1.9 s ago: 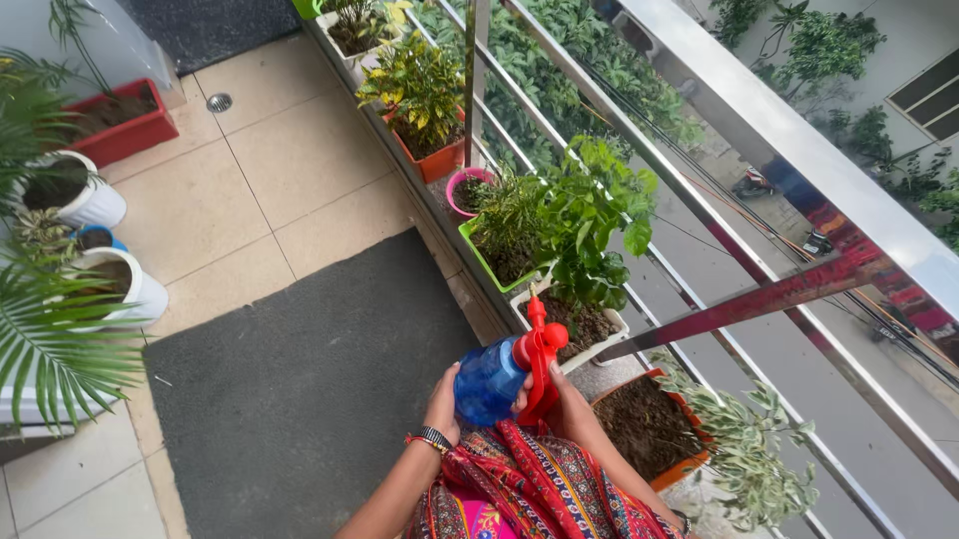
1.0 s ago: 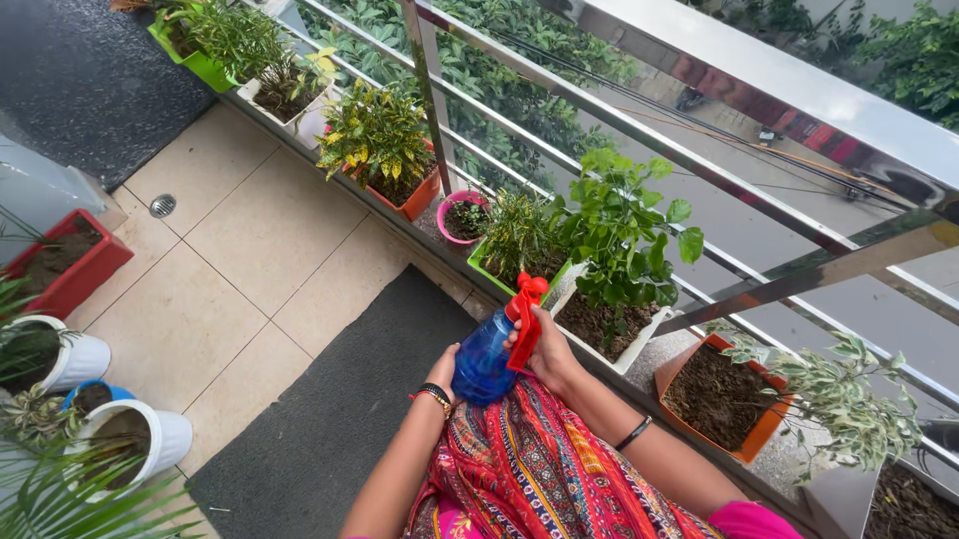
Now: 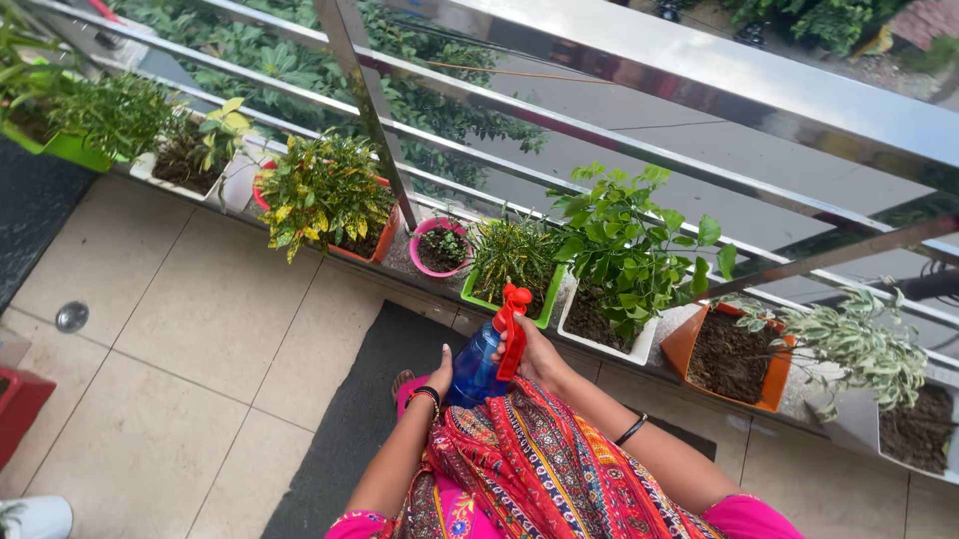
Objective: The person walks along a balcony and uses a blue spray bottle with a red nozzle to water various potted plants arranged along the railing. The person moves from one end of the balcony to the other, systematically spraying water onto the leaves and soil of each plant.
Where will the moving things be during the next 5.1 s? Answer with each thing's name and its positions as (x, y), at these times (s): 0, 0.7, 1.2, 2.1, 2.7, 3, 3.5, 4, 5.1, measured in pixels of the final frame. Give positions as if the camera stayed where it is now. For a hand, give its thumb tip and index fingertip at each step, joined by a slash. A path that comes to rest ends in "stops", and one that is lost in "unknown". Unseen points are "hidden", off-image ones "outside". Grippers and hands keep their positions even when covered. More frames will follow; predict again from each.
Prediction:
blue spray bottle with red nozzle: (487, 355) (480, 370) (473, 367) (507, 365) (501, 368) (463, 352) (440, 339) (433, 344) (431, 341)
left hand: (447, 336)/(459, 368) (457, 340)/(460, 372) (454, 339)/(467, 370) (477, 336)/(491, 365) (473, 343)/(492, 368) (441, 326)/(460, 351) (409, 321)/(411, 345) stops
right hand: (519, 313)/(505, 337) (526, 358)/(502, 371) (514, 357)/(490, 372) (550, 360)/(529, 373) (540, 362)/(519, 374) (502, 335)/(477, 349) (481, 308)/(459, 322) (484, 313)/(459, 326) (483, 317)/(456, 329)

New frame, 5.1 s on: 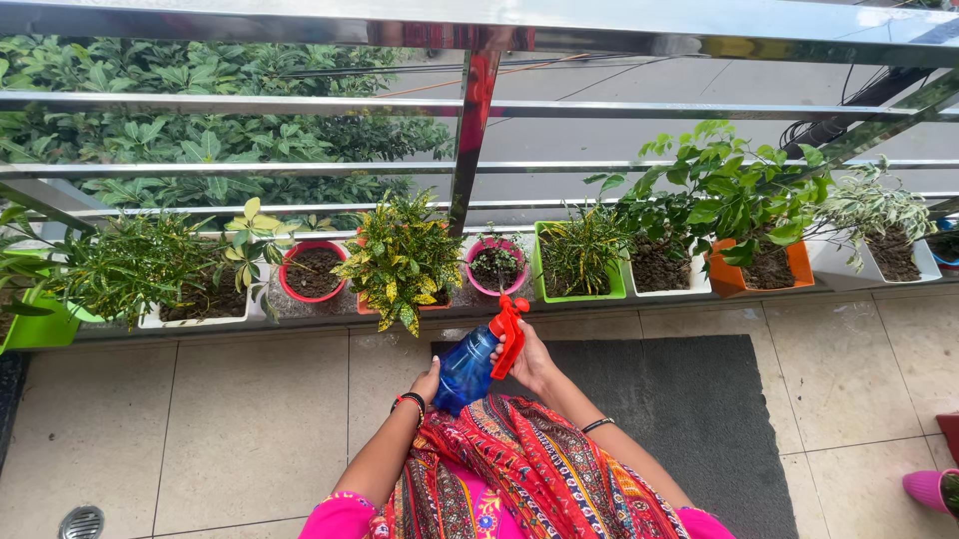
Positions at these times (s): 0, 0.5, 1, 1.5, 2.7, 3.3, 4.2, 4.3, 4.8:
blue spray bottle with red nozzle: (475, 359) (465, 348) (474, 344) (475, 338) (504, 353) (526, 354) (527, 364) (514, 356) (415, 337)
left hand: (438, 348)/(440, 371) (455, 352)/(437, 347) (492, 364)/(457, 297) (489, 344)/(456, 299) (512, 371)/(466, 322) (529, 378)/(500, 315) (497, 357)/(470, 322) (450, 337)/(446, 337) (372, 341)/(407, 346)
right hand: (522, 318)/(502, 339) (479, 312)/(472, 339) (470, 295)/(471, 320) (477, 286)/(477, 315) (516, 308)/(511, 336) (559, 315)/(543, 344) (568, 319)/(546, 345) (555, 317)/(536, 342) (446, 310)/(432, 334)

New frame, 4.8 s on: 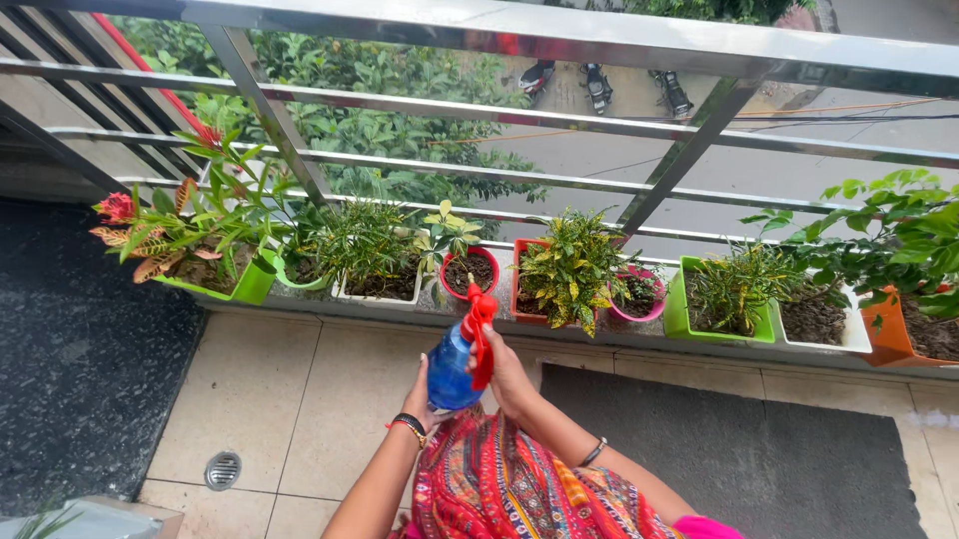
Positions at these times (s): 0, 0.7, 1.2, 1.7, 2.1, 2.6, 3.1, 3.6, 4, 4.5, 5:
blue spray bottle with red nozzle: (458, 356) (428, 373) (424, 371) (412, 378) (416, 371) (420, 378) (430, 387) (435, 388) (435, 387) (435, 388) (408, 384)
left hand: (418, 357)/(449, 369) (393, 372)/(414, 399) (389, 366)/(412, 393) (379, 375)/(404, 396) (384, 368)/(407, 390) (385, 372)/(407, 396) (395, 384)/(406, 410) (403, 384)/(415, 409) (402, 382)/(412, 410) (401, 384)/(407, 410) (371, 385)/(396, 404)
right hand: (492, 330)/(476, 353) (452, 326)/(439, 350) (450, 324)/(437, 347) (438, 329)/(426, 354) (444, 327)/(430, 351) (451, 329)/(438, 351) (465, 334)/(448, 357) (476, 334)/(458, 355) (476, 334)/(458, 354) (476, 334)/(457, 354) (438, 328)/(422, 356)

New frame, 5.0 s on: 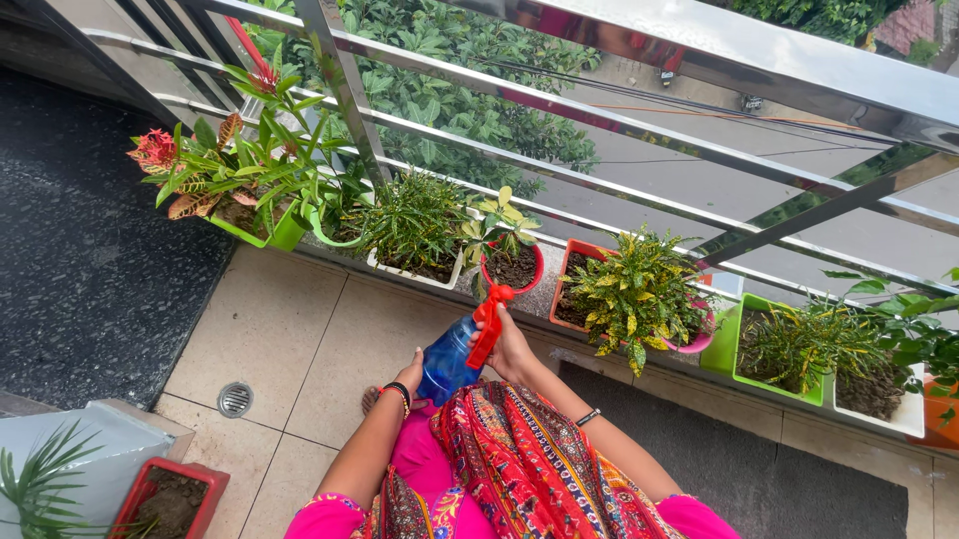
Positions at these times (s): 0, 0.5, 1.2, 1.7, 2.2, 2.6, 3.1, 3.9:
blue spray bottle with red nozzle: (458, 350) (408, 339) (400, 345) (421, 358) (440, 364) (434, 363) (435, 360) (432, 355)
left hand: (419, 342)/(439, 364) (371, 338)/(406, 354) (368, 334)/(399, 347) (389, 344)/(416, 362) (405, 347)/(425, 366) (402, 348)/(424, 363) (401, 344)/(423, 362) (397, 338)/(418, 360)
right hand: (503, 304)/(481, 328) (422, 299)/(409, 324) (427, 312)/(411, 334) (457, 337)/(437, 353) (479, 351)/(456, 363) (465, 353)/(444, 367) (476, 346)/(451, 361) (472, 343)/(446, 358)

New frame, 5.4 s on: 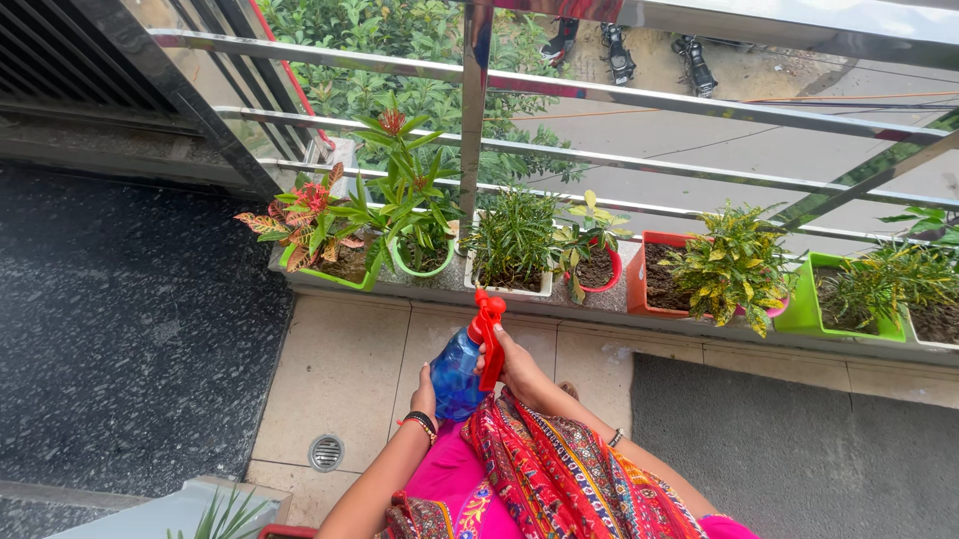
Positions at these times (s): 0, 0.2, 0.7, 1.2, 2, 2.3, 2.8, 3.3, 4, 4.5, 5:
blue spray bottle with red nozzle: (463, 365) (464, 366) (479, 367) (470, 370) (402, 342) (392, 350) (385, 332) (401, 310) (405, 302) (408, 324) (411, 331)
left hand: (425, 361)/(449, 375) (425, 361)/(448, 377) (441, 356)/(459, 378) (432, 362)/(450, 381) (369, 351)/(404, 353) (362, 359)/(400, 350) (355, 345)/(398, 329) (377, 326)/(412, 314) (376, 317)/(414, 309) (383, 346)/(420, 333) (386, 356)/(420, 342)
right hand: (501, 326)/(482, 351) (505, 326)/(487, 350) (529, 330)/(506, 350) (514, 329)/(494, 352) (415, 306)/(405, 329) (392, 298)/(384, 329) (395, 280)/(390, 311) (411, 263)/(407, 291) (422, 258)/(414, 286) (416, 271)/(411, 300) (418, 270)/(410, 307)

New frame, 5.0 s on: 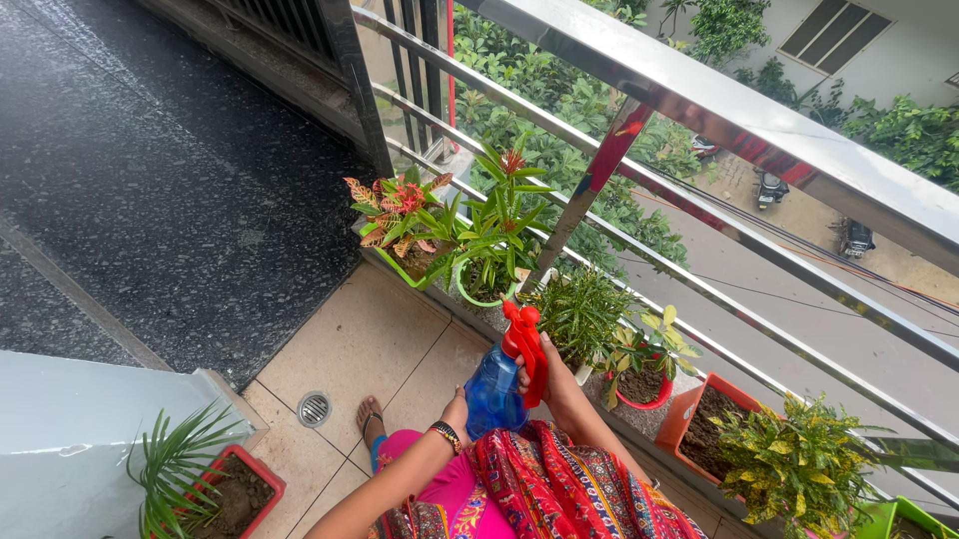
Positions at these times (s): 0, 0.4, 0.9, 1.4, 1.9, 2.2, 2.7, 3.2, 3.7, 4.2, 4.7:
blue spray bottle with red nozzle: (501, 379) (499, 381) (493, 385) (459, 370) (450, 368) (452, 369) (431, 358) (422, 353) (421, 357) (407, 357) (420, 359)
left hand: (460, 383)/(495, 387) (460, 385)/(496, 390) (455, 387)/(494, 388) (419, 384)/(452, 386) (411, 379)/(445, 382) (416, 374)/(451, 373) (398, 360)/(429, 364) (391, 352)/(419, 362) (391, 354)/(418, 368) (375, 357)/(404, 370) (386, 356)/(411, 373)
right hand: (547, 336)/(521, 364) (540, 343)/(518, 365) (533, 341)/(514, 366) (484, 328)/(468, 355) (474, 322)/(459, 347) (482, 325)/(464, 345) (470, 317)/(448, 335) (457, 317)/(435, 335) (455, 327)/(435, 340) (445, 315)/(425, 331) (462, 320)/(442, 333)

